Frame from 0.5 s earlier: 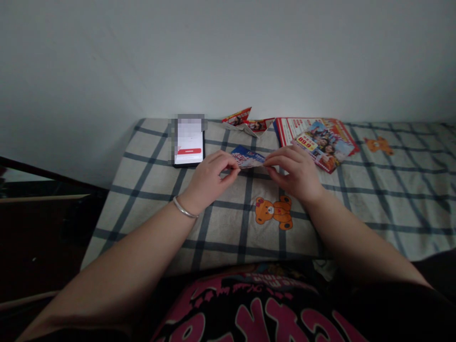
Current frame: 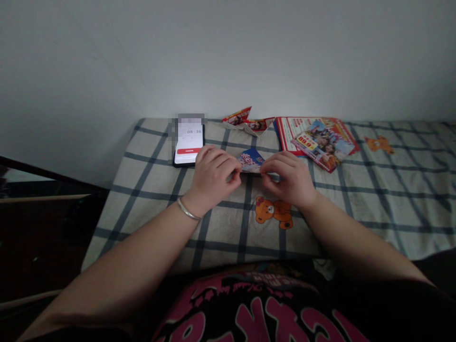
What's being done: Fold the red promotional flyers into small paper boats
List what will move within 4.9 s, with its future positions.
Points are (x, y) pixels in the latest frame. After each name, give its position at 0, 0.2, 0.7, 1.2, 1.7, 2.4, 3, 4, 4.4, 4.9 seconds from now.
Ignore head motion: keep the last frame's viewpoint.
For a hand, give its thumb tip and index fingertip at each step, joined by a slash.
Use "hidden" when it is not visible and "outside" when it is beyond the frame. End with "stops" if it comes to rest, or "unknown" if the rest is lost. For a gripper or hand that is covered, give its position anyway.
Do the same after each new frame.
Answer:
partly folded red and blue flyer: (250, 162) (252, 163) (252, 163) (251, 164) (252, 164) (251, 167) (248, 192) (249, 178) (248, 179) (245, 179)
left hand: (236, 170)/(237, 174) (231, 168)/(234, 172) (234, 171)/(237, 175) (234, 171)/(236, 175) (231, 169)/(234, 173) (235, 168)/(236, 168) (237, 169)/(243, 166) (237, 172)/(242, 168) (240, 178)/(245, 172) (237, 177)/(241, 173)
right hand: (264, 174)/(261, 177) (270, 173)/(267, 175) (271, 175)/(267, 176) (272, 175)/(268, 176) (273, 175)/(269, 175) (259, 187)/(254, 187) (255, 174)/(250, 170) (261, 171)/(260, 165) (262, 174)/(254, 169) (251, 196)/(245, 177)

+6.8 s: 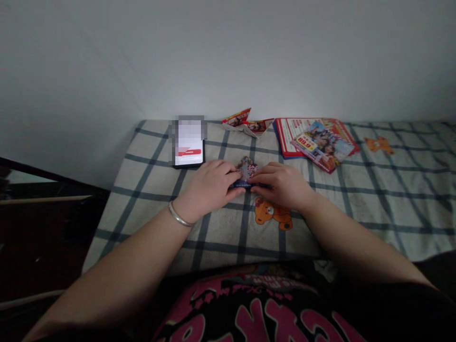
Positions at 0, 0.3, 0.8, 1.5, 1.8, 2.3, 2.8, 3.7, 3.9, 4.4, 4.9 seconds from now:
left hand: (242, 190)/(239, 177) (242, 190)/(239, 178) (237, 183)/(238, 178) (234, 175)/(229, 177) (233, 174)/(230, 175) (237, 182)/(233, 179) (237, 176)/(233, 178) (234, 172)/(236, 172) (235, 171)/(237, 171) (241, 178)/(248, 174) (240, 179)/(250, 172)
right hand: (252, 189)/(248, 184) (252, 189)/(249, 186) (257, 183)/(250, 182) (249, 174)/(251, 174) (251, 175)/(250, 173) (253, 184)/(250, 183) (258, 174)/(259, 175) (258, 168)/(257, 165) (258, 167)/(259, 166) (258, 165)/(257, 166) (273, 168)/(268, 166)

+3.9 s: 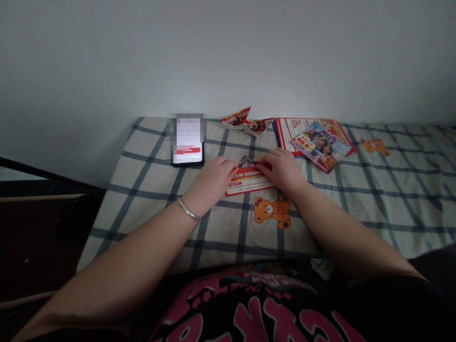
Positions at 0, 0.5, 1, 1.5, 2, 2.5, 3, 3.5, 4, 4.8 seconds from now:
left hand: (234, 170)/(236, 170) (240, 177)/(247, 173) (239, 178)/(249, 171) (239, 177)/(244, 171) (241, 175)/(245, 170) (242, 174)/(243, 171) (244, 176)/(243, 172) (243, 182)/(247, 181) (238, 182)/(243, 182) (221, 183)/(232, 190)
right hand: (257, 166)/(257, 166) (257, 164)/(256, 165) (271, 168)/(267, 165) (257, 182)/(249, 181) (253, 185)/(247, 182) (253, 184)/(249, 183) (257, 182)/(253, 180) (258, 180)/(253, 179) (266, 174)/(268, 176) (277, 168)/(279, 170)

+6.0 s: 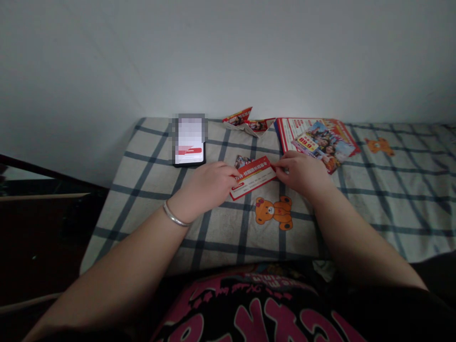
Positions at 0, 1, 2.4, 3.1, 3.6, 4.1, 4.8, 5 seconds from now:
partly folded red and blue flyer: (250, 176) (250, 177) (247, 172) (247, 168) (248, 168) (248, 190) (247, 186) (251, 185)
left hand: (232, 182)/(236, 186) (237, 181)/(244, 164) (233, 167)/(233, 163) (232, 166)/(234, 167) (239, 177)/(240, 176) (236, 179)/(242, 181) (237, 179)/(246, 178) (242, 189)/(247, 184)
right hand: (276, 167)/(272, 168) (260, 173)/(262, 156) (263, 167)/(267, 168) (262, 180)/(259, 179) (253, 188)/(252, 183) (259, 176)/(252, 168) (256, 180)/(251, 167) (262, 175)/(253, 168)

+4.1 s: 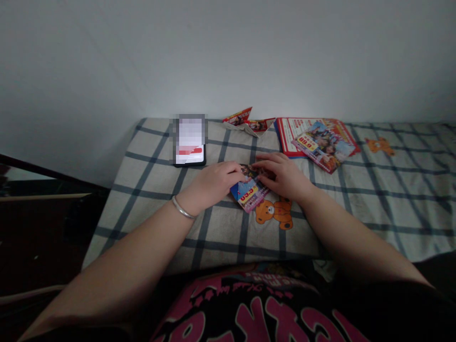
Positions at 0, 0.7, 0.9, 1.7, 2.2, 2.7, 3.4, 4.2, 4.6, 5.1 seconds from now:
partly folded red and blue flyer: (249, 190) (247, 185) (251, 184) (249, 182) (246, 180) (250, 174) stops
left hand: (236, 179)/(242, 181) (238, 179)/(246, 178) (243, 188)/(248, 183) (236, 179)/(245, 169) (236, 178)/(242, 169) (243, 188)/(245, 174) (238, 177)/(237, 176) (237, 177)/(243, 175) stops
right hand: (259, 176)/(252, 168) (256, 180)/(251, 167) (262, 174)/(254, 168) (265, 193)/(253, 172) (264, 189)/(249, 179) (265, 183)/(257, 183) (254, 175)/(257, 174) (257, 172)/(256, 170) (261, 172)/(257, 171) (255, 183)/(248, 181)

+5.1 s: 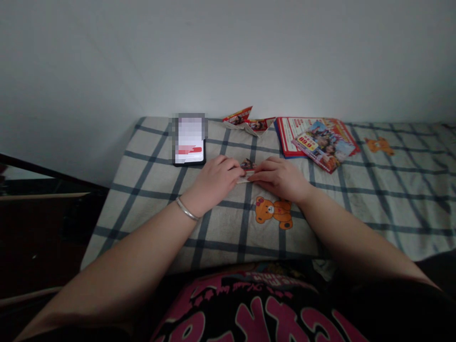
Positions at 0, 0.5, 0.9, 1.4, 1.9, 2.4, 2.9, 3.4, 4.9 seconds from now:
left hand: (239, 178)/(242, 176) (241, 178)/(241, 175) (239, 179)/(243, 174) (237, 182)/(244, 174) (227, 184)/(246, 174) (226, 178)/(242, 174) (226, 180)/(237, 180) (225, 185)/(240, 185) (222, 182)/(221, 187)
right hand: (255, 182)/(248, 181) (258, 183)/(252, 184) (272, 181)/(265, 183) (282, 179)/(275, 183) (278, 173)/(275, 175) (257, 188)/(248, 184) (252, 187)/(239, 184) (256, 185)/(246, 186) (284, 180)/(276, 183)

